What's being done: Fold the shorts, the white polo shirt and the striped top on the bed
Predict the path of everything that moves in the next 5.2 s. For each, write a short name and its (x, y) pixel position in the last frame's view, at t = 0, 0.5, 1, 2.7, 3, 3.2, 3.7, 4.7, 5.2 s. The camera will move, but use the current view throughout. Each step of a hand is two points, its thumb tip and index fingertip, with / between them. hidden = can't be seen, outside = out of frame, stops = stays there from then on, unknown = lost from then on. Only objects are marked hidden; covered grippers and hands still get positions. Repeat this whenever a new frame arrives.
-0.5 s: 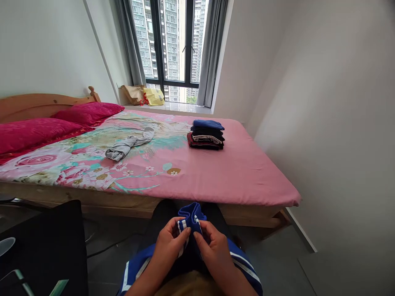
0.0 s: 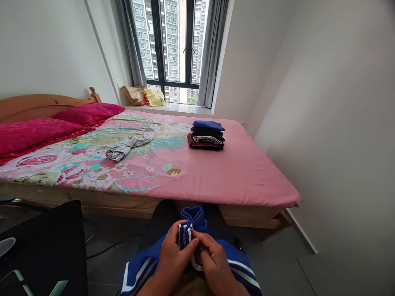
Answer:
blue shorts with white stripes: (193, 238) (202, 254) (196, 210) (152, 249) (167, 236) (195, 212) (225, 197) (228, 206) (203, 190)
left hand: (194, 239)/(188, 224) (182, 245)/(188, 231) (168, 179)/(169, 163) (195, 187)/(213, 185) unknown
right hand: (201, 246)/(190, 235) (218, 233)/(206, 223) (230, 181)/(234, 180) unknown

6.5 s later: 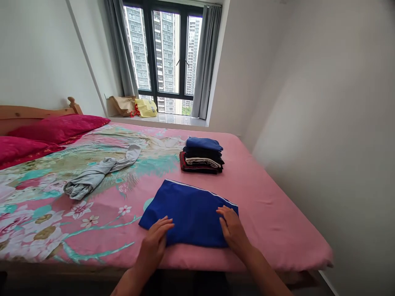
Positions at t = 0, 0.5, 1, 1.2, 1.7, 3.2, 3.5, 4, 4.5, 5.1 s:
blue shorts with white stripes: (191, 214) (187, 217) (189, 224) (189, 224) (189, 224) (189, 224) (189, 224) (189, 224) (189, 224) (190, 220)
left hand: (167, 231)/(175, 225) (159, 225)/(159, 211) (145, 260)/(145, 246) outside outside outside outside outside (160, 282)/(168, 262) (159, 248)/(170, 237)
right hand: (223, 217)/(218, 211) (214, 216)/(217, 205) (211, 252)/(209, 244) outside outside outside outside outside (244, 244)/(247, 238) (230, 221)/(230, 225)

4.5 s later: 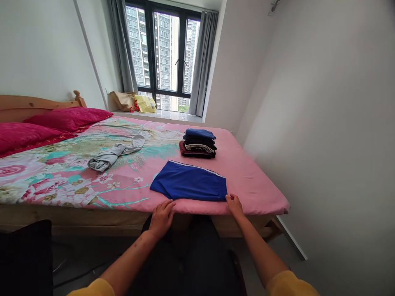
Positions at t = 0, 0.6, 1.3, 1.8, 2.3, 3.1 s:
left hand: (171, 213)/(175, 204) (168, 199)/(175, 194) (189, 188)/(195, 186) (197, 178)/(195, 171) (195, 169)/(197, 167) (191, 181)/(195, 183)
right hand: (228, 196)/(231, 195) (218, 185)/(219, 189) (224, 181)/(224, 188) (224, 182)/(224, 188) (224, 181)/(223, 185) (226, 181)/(224, 184)

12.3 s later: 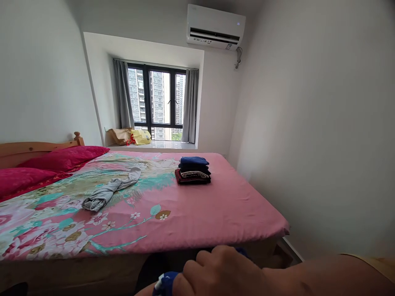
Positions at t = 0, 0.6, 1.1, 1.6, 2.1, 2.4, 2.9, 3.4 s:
blue shorts with white stripes: (170, 284) (173, 284) (198, 274) (191, 262) (193, 256) (193, 248) (196, 262) (215, 270)
right hand: (177, 285)/(190, 295) (193, 283)/(195, 282) (205, 264)/(206, 249) (196, 261)/(197, 242) (200, 269)/(198, 240) (199, 256)/(197, 240) (204, 285)/(198, 255) (233, 251)/(225, 238)

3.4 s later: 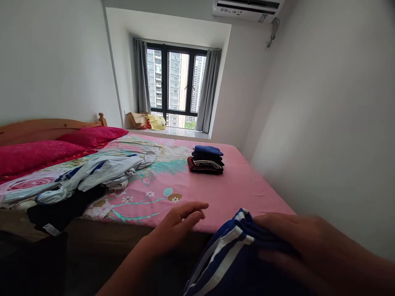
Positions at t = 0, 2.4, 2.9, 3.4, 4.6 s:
blue shorts with white stripes: (238, 263) (270, 260) (261, 246) (254, 221) hidden
left hand: (200, 215)/(207, 206) (206, 263)/(209, 235) (207, 257)/(210, 249) (169, 227)/(169, 229) (168, 203)/(164, 208)

